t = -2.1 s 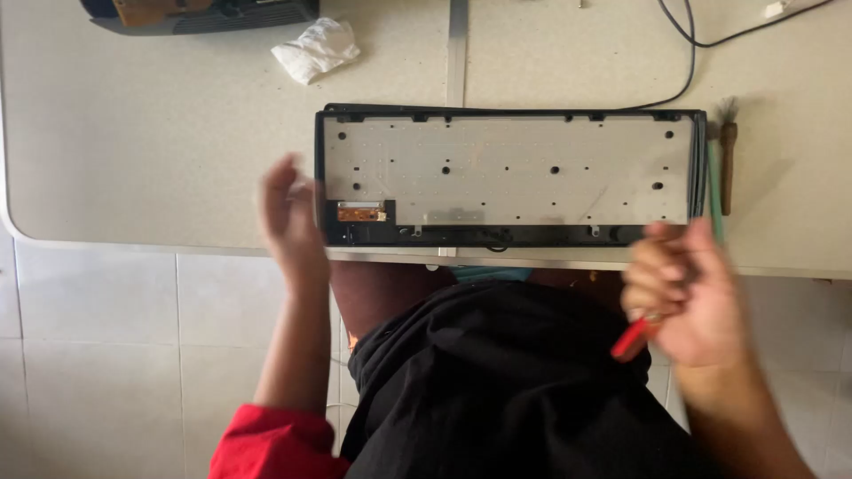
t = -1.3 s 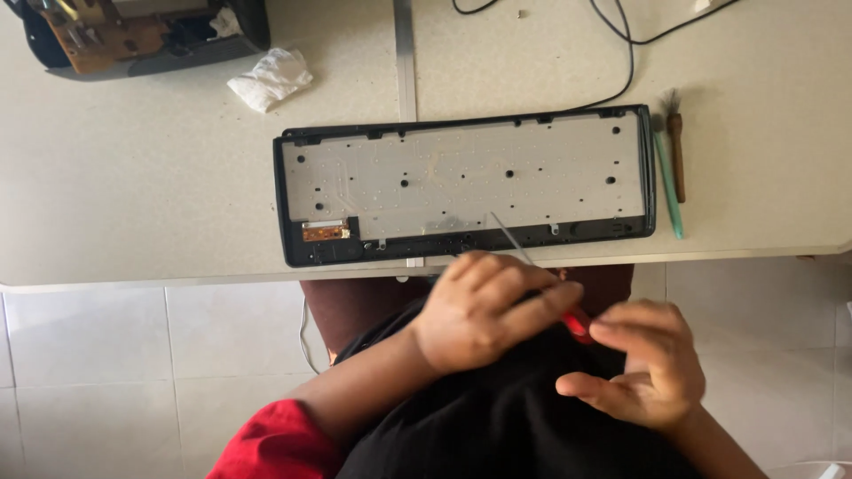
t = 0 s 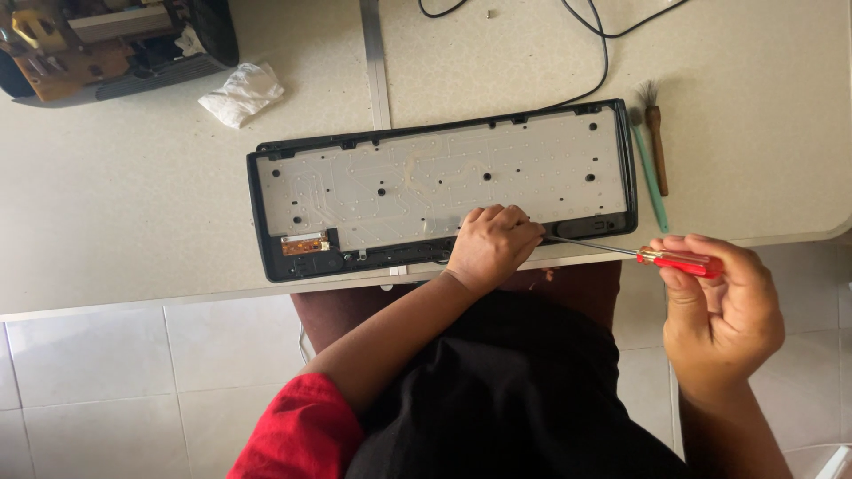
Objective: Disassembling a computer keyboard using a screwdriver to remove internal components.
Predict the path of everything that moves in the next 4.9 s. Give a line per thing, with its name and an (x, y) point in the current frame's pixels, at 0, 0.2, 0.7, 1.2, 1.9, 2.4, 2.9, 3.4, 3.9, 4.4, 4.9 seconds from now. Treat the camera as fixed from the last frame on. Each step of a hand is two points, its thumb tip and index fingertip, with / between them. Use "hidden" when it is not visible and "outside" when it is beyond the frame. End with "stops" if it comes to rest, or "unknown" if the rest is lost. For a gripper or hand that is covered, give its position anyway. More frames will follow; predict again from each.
red-handled screwdriver: (646, 255) (653, 257) (651, 248) (656, 240) (642, 241) (636, 240) (629, 234) (610, 240) (608, 238) (611, 239) (604, 241)
left hand: (539, 233)/(538, 232) (539, 232)/(537, 231) (540, 229)/(529, 235) (530, 228)/(533, 229) (539, 233)/(540, 228) (538, 233)/(537, 230) (538, 234)/(537, 230) (535, 230)/(537, 232) (536, 234)/(536, 229) (529, 232)/(536, 228) (584, 253)/(600, 224)
right hand: (670, 262)/(690, 245) (680, 264)/(704, 246) (678, 253)/(703, 235) (683, 241)/(711, 224) (669, 251)/(718, 242) (654, 247)/(702, 236) (652, 237)/(682, 227) (626, 242)/(656, 237) (631, 236)/(636, 234) (624, 239)/(639, 238) (612, 242)/(623, 238)

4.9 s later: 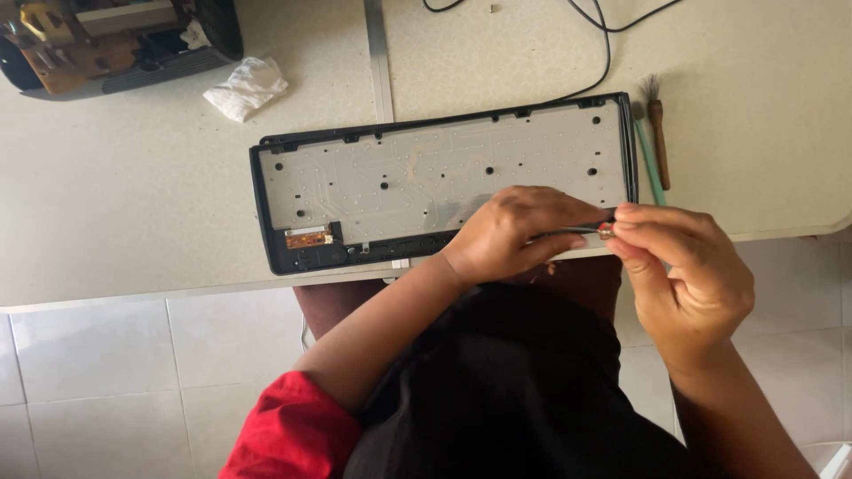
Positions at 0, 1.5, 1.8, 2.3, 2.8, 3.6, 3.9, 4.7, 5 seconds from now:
red-handled screwdriver: (606, 232) (618, 245) (604, 239) (601, 238) (608, 230) (605, 236) (582, 245) (599, 225) (601, 227)
left hand: (586, 244)/(602, 215) (599, 247)/(610, 245) (596, 251)/(603, 235) (590, 247)/(596, 232) (611, 244)/(608, 230) (607, 247)/(606, 230) (596, 244)/(592, 236) (594, 240)/(610, 206) (603, 240)/(604, 214)
right hand: (614, 232)/(624, 228) (625, 256)/(597, 234) (597, 239)/(610, 225) (597, 238)/(592, 213) (686, 211)/(624, 210) (669, 223)/(629, 216) (636, 225)/(593, 229) (620, 225)/(621, 210) (622, 236)/(623, 207)

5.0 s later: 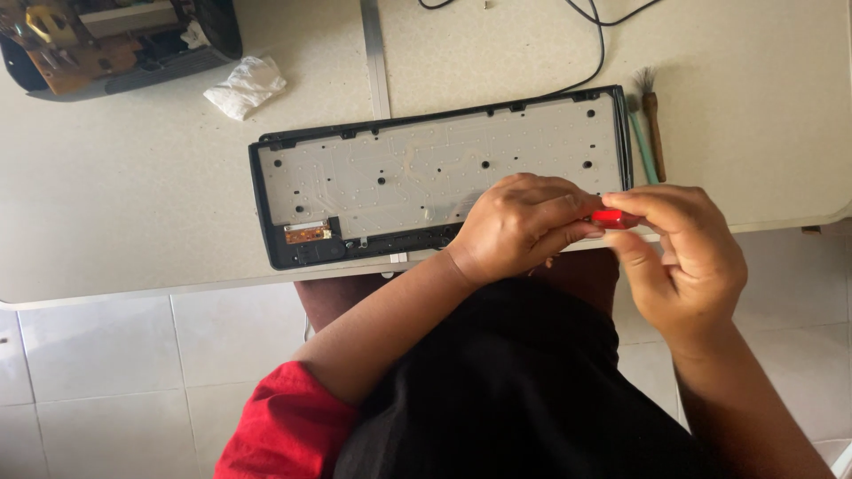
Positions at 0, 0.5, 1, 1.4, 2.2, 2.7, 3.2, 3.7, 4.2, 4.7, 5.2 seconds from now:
red-handled screwdriver: (595, 218) (597, 218) (596, 216) (602, 213) (597, 216) (602, 224) (608, 221) (614, 225) (623, 223) (733, 210) (729, 224)
left hand: (597, 232)/(598, 206) (593, 229)/(600, 207) (595, 232)/(599, 203) (595, 227)/(594, 204) (605, 230)/(601, 203) (589, 230)/(591, 218) (578, 227)/(579, 202) (534, 227)/(540, 210) (531, 222)/(534, 218) (483, 110)/(484, 132) (475, 49)/(474, 35)
right hand: (614, 226)/(615, 198) (626, 214)/(608, 195) (610, 213)/(611, 183) (607, 225)/(626, 159) (637, 220)/(627, 195) (629, 222)/(631, 193) (629, 218)/(650, 184) (619, 221)/(647, 192) (655, 234)/(660, 196) (785, 226)/outside (767, 237)/(821, 213)

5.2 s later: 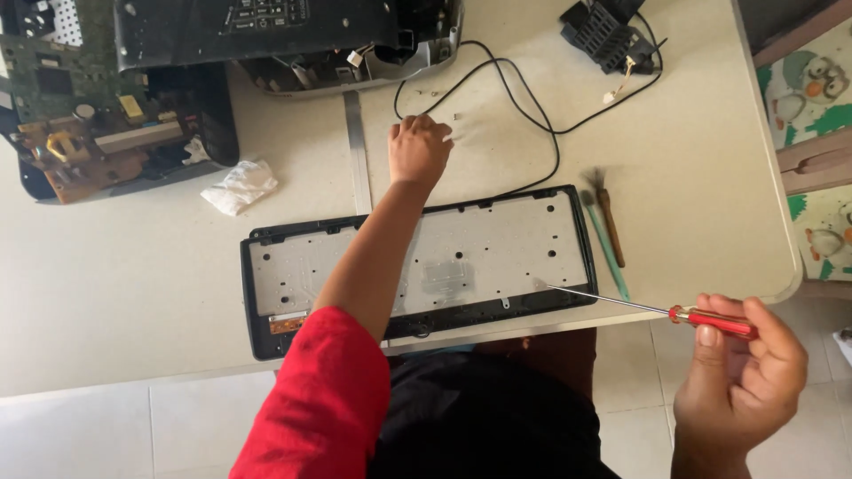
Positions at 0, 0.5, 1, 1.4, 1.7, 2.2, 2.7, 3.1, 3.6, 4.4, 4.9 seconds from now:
red-handled screwdriver: (678, 314) (546, 292) (327, 317) (268, 324) (260, 324) (272, 302) (271, 303) (269, 300) (268, 310) (267, 310) (326, 261)
left hand: (449, 144)/(448, 133) (244, 287)/(237, 272) (248, 335)/(249, 314) (244, 329)/(242, 311) (252, 328)/(250, 310) (259, 340)/(272, 315) (257, 338)/(273, 313) stops
right hand: (711, 327)/(752, 307) (577, 292)/(604, 265) (350, 315)/(344, 290) (286, 322)/(267, 303) (278, 322)/(255, 308) (291, 302)/(277, 276) (290, 299)/(273, 278) (288, 299)/(271, 279) (288, 308)/(270, 286) (286, 307)/(267, 289) (341, 251)/(340, 226)

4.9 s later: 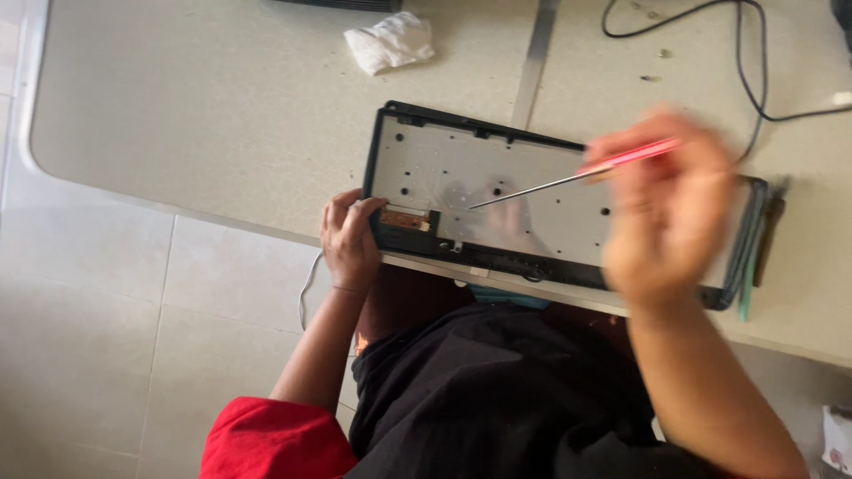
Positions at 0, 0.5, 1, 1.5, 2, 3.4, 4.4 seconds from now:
red-handled screwdriver: (594, 170) (757, 267) (735, 274) (764, 302) (760, 281) outside (764, 349)
transparent circuit membrane sheet: (555, 198) (555, 198) (555, 198) (555, 198) (555, 198) (712, 171) (262, 122)
left hand: (361, 217)/(380, 201) (354, 209)/(367, 190) (353, 210)/(368, 191) (351, 208)/(364, 191) (357, 207)/(368, 191) (534, 161)/(541, 163) (269, 174)/(265, 182)
right hand: (630, 165)/(643, 133) (737, 255)/(727, 246) (708, 263)/(712, 248) (643, 272)/(659, 255) (635, 276)/(654, 269) outside (660, 281)/(672, 252)

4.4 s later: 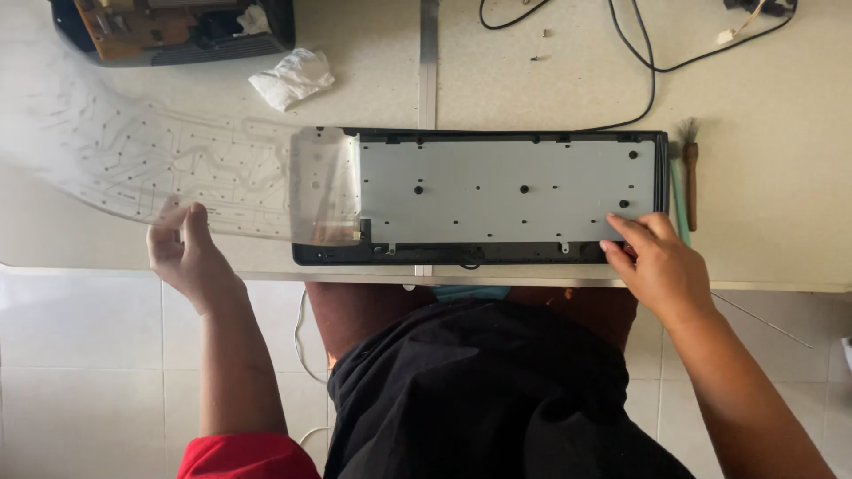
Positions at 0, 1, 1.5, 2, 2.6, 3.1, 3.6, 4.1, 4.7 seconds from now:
red-handled screwdriver: (716, 297) (651, 235) (678, 286) (673, 292) (681, 291) (697, 262) (710, 271) (640, 230) (494, 145)
black keyboard housing: (475, 197) (475, 197) (475, 197) (475, 197) (475, 197) (475, 197) (475, 197) (475, 197) (445, 194)
transparent circuit membrane sheet: (180, 166) (192, 176) (186, 173) (183, 171) (184, 145) (467, 120) (482, 184) (482, 188) (455, 187)
grey metal backing plate: (477, 190) (477, 190) (477, 190) (474, 187) (477, 186) (515, 188) hidden hidden hidden
left hand: (198, 212)/(194, 219) (210, 215)/(205, 219) (207, 214)/(203, 218) (203, 213)/(201, 220) (207, 193)/(191, 192) (493, 181)/(489, 186) (551, 253)/(533, 213) (281, 227)/(265, 210) (301, 221)/(298, 202)
right hand: (607, 249)/(612, 219) (543, 210)/(540, 184) (561, 255)/(580, 249) (563, 251)/(580, 252) (572, 244)/(587, 225) (671, 241)/(667, 236) (680, 244)/(676, 237) unknown

